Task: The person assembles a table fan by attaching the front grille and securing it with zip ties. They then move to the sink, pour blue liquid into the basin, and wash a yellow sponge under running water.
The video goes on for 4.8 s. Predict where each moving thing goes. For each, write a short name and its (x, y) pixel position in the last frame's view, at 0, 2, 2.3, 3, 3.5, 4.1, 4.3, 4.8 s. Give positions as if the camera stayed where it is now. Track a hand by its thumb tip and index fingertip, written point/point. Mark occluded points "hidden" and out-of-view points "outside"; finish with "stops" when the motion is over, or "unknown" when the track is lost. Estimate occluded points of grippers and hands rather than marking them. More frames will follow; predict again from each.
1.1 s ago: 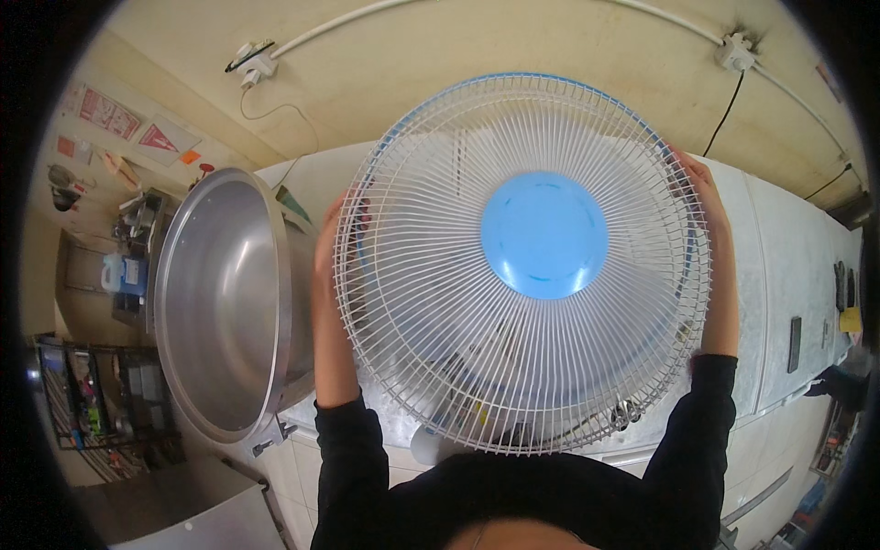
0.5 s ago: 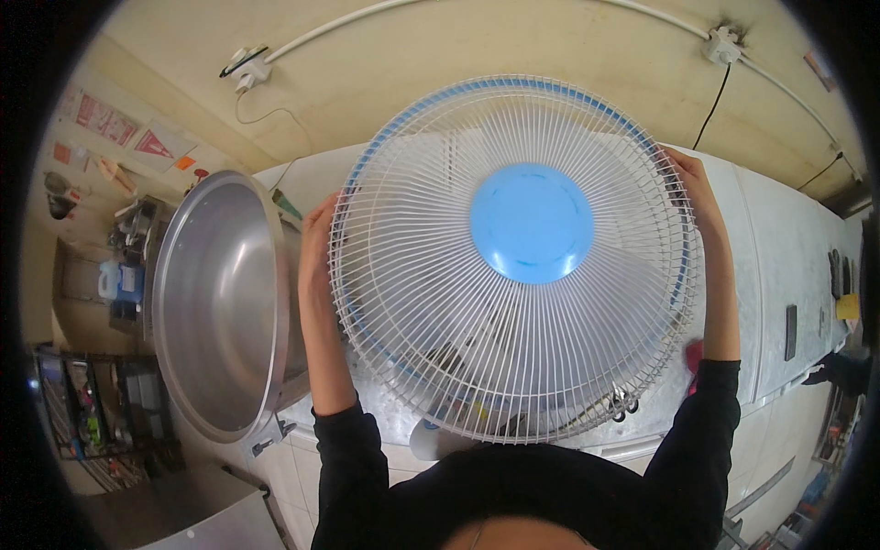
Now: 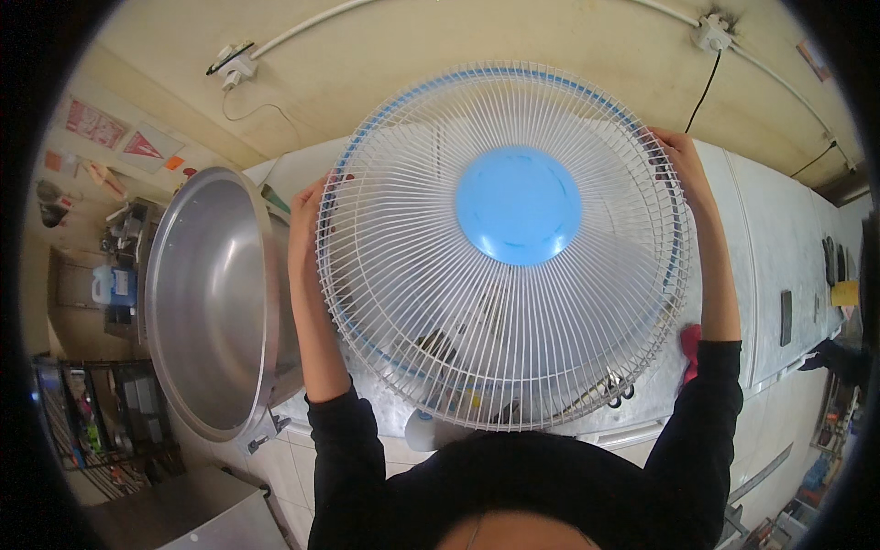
blue plastic fan rim ring: (498, 71) (486, 395) (483, 397) (482, 401) (492, 403) (495, 403) (496, 408) (518, 472)
white wire fan grille with blue hub: (509, 234) (507, 244) (511, 245) (507, 240) (507, 251) (508, 262) (508, 263) (505, 281)
left hand: (333, 173)/(350, 184) (327, 179)/(336, 197) (322, 185)/(337, 187) (311, 212)/(324, 209) (320, 305)/(321, 284) (351, 343)/(350, 311) (362, 348)/(357, 318) (380, 366)/(375, 334)
right hand: (644, 133)/(634, 135) (645, 139)/(633, 140) (655, 149)/(644, 146) (686, 223)/(674, 216) (685, 286)/(675, 271) (669, 318)/(672, 283) (665, 321)/(672, 282) (659, 336)/(660, 299)

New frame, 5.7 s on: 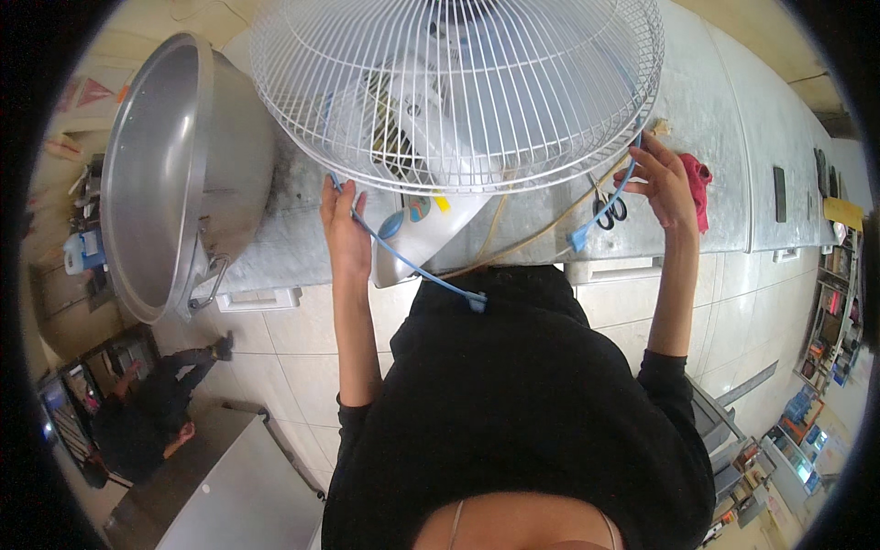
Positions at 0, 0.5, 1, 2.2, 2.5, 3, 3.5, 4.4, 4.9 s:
blue plastic fan rim ring: (473, 300) (561, 250) (531, 243) (325, 216) (426, 260) (392, 263) (387, 264) (454, 259) (440, 249)
thin white zip tie: hidden hidden (515, 246) (480, 235) (466, 249) (454, 248) (454, 252) (452, 264) (495, 261)
left hand: (346, 183)/(331, 173) (553, 291)/(547, 255) (503, 253)/(513, 256) (319, 221)/(319, 208) (429, 251)/(424, 241) (437, 252)/(402, 249) (432, 254)/(399, 254) (471, 264)/(437, 252) (446, 249)/(421, 243)
right hand: (635, 149)/(630, 130) (612, 163)/(611, 145) (555, 227)/(557, 206) (515, 242)/(499, 231) (507, 255)/(488, 244) (507, 257)/(521, 229) (658, 190)/(679, 179) (486, 270)/(480, 237) (541, 265)/(530, 257)

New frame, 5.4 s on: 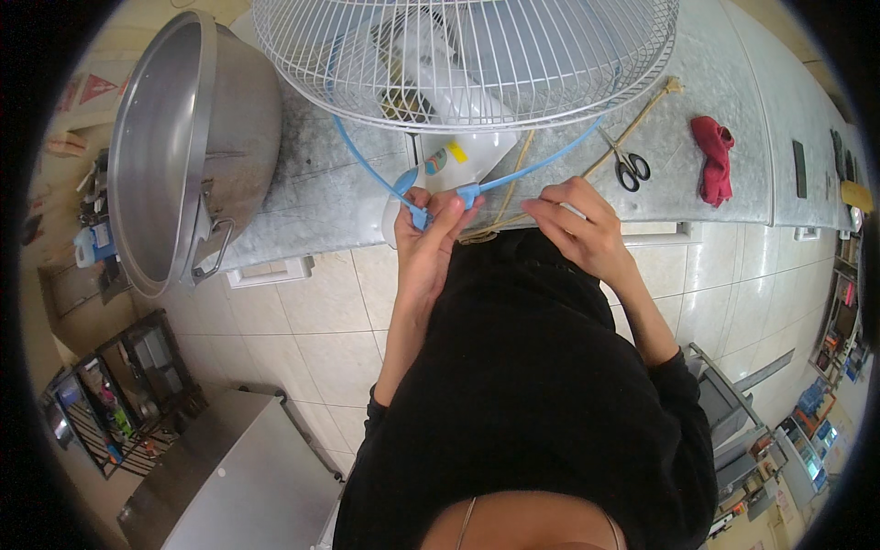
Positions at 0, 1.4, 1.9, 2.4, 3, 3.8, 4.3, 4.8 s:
blue plastic fan rim ring: (454, 201) (449, 184) (454, 181) (458, 180) (464, 191) (454, 182) (460, 175) (451, 178)
thin white zip tie: (503, 220) (501, 192) (501, 189) (502, 187) (464, 189) hidden hidden hidden
left hand: (454, 202)/(430, 198) (452, 183)/(428, 189) (457, 182)/(435, 188) (460, 182)/(440, 182) (473, 188)/(447, 190) (408, 192)/(411, 171) (431, 186)/(417, 174) (433, 182)/(416, 166)
right hand: (541, 221)/(532, 205) (529, 201)/(529, 188) (524, 204)/(527, 197) (519, 206)/(525, 201) (506, 202)/(503, 190) (497, 189)/(501, 180) (496, 179)/(502, 171) (481, 190)/(487, 182)

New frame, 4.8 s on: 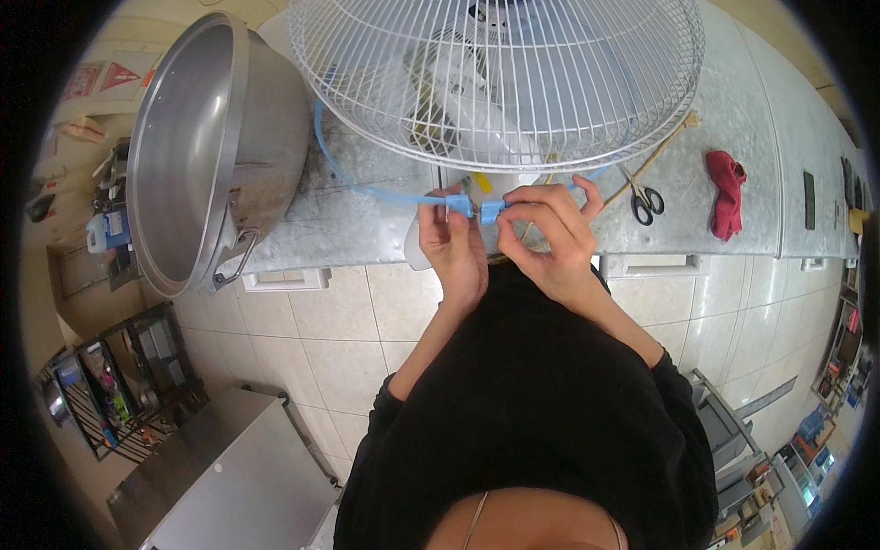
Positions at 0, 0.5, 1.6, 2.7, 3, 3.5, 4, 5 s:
blue plastic fan rim ring: (477, 209) (479, 199) (495, 219) (499, 241) (503, 247) (503, 222) (508, 229) (526, 219)
left hand: (459, 211)/(443, 193) (463, 208)/(457, 198) (471, 223)/(475, 220) (492, 233)/(454, 226) (484, 229)/(449, 218) (494, 225)/(493, 212) (492, 232)/(496, 220) (478, 227)/(476, 215)
right hand: (505, 223)/(512, 217) (502, 221)/(505, 211) (513, 242)/(507, 226) (514, 250)/(509, 237) (516, 234)/(502, 228) (521, 221)/(515, 210) (521, 228)/(519, 215) (541, 231)/(530, 215)

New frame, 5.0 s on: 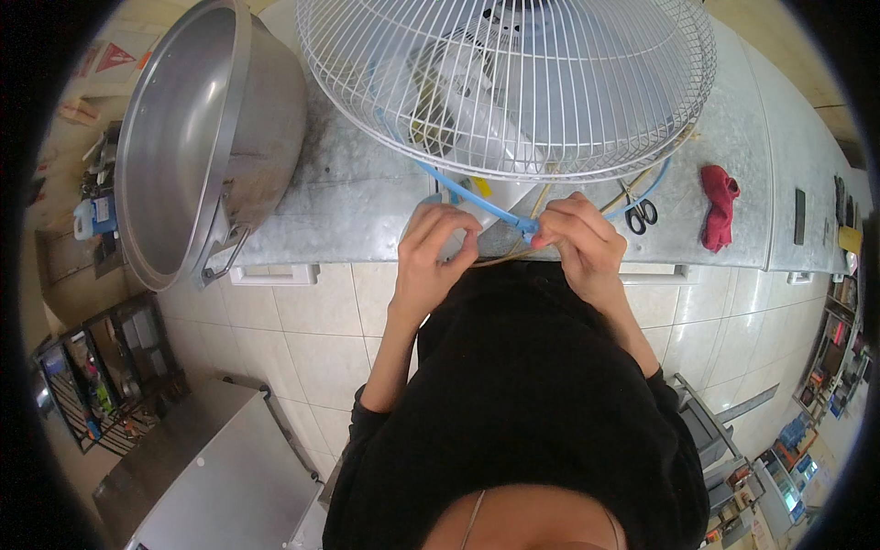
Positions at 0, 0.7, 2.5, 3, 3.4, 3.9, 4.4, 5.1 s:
blue plastic fan rim ring: (528, 227) (521, 229) (533, 239) (548, 224) (540, 218) (532, 202) (540, 193) (522, 184)
white wire fan grille with blue hub: (506, 41) (506, 41) (506, 41) (506, 41) (506, 41) (506, 41) outside outside
left hand: (478, 232)/(477, 220) (517, 251)/(516, 237) (519, 261)/(497, 226) (348, 96)/(359, 93) (354, 75)/(368, 72) (325, 38)/(344, 32) (313, 7)/outside outside
right hand: (541, 239)/(532, 223) (526, 246)/(530, 230) (671, 113)/(667, 107) (677, 73)/(670, 64) (669, 61)/(660, 50) (681, 59)/(671, 47) (699, 29)/(683, 22) (687, 5)/(672, 0)

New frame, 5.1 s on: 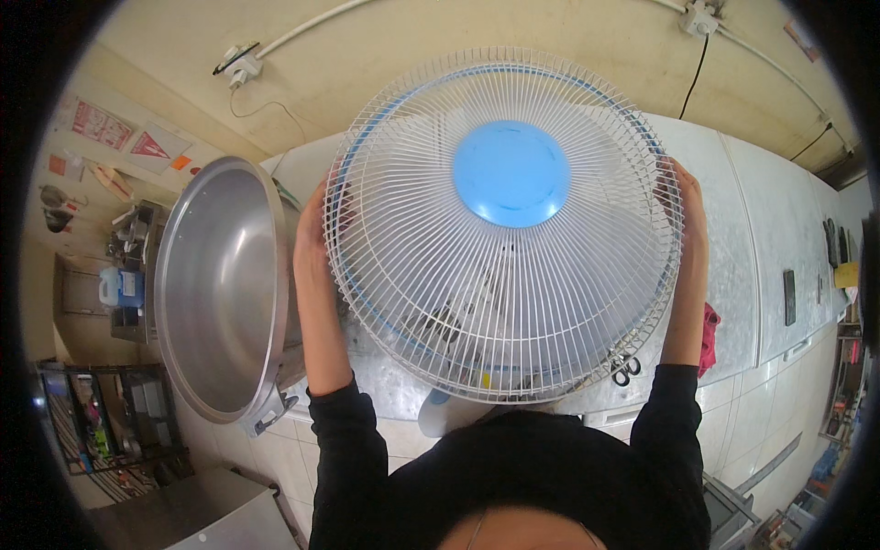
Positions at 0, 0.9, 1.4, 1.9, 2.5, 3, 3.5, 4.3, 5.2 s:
blue plastic fan rim ring: (516, 382) (516, 367) (519, 367) (528, 381) (537, 382) (549, 378) (562, 414) (569, 399) (567, 404)
white wire fan grille with blue hub: (506, 209) (510, 214) (511, 217) (513, 223) (512, 247) (513, 251) (509, 272) (511, 259) (513, 263)
left hand: (331, 171)/(344, 169) (342, 165)/(355, 166) (334, 180)/(348, 183) (327, 222)/(335, 208) (336, 270)/(338, 248) (344, 294)/(351, 273) (365, 335)/(366, 312) (351, 320)/(351, 296) (362, 331)/(355, 306)
right hand: (668, 159)/(654, 155) (663, 152)/(649, 154) (668, 159)/(653, 162) (688, 219)/(680, 201) (692, 238)/(681, 222) (683, 266)/(670, 247) (674, 297)/(665, 278) (680, 273)/(680, 251) (685, 274)/(676, 258)

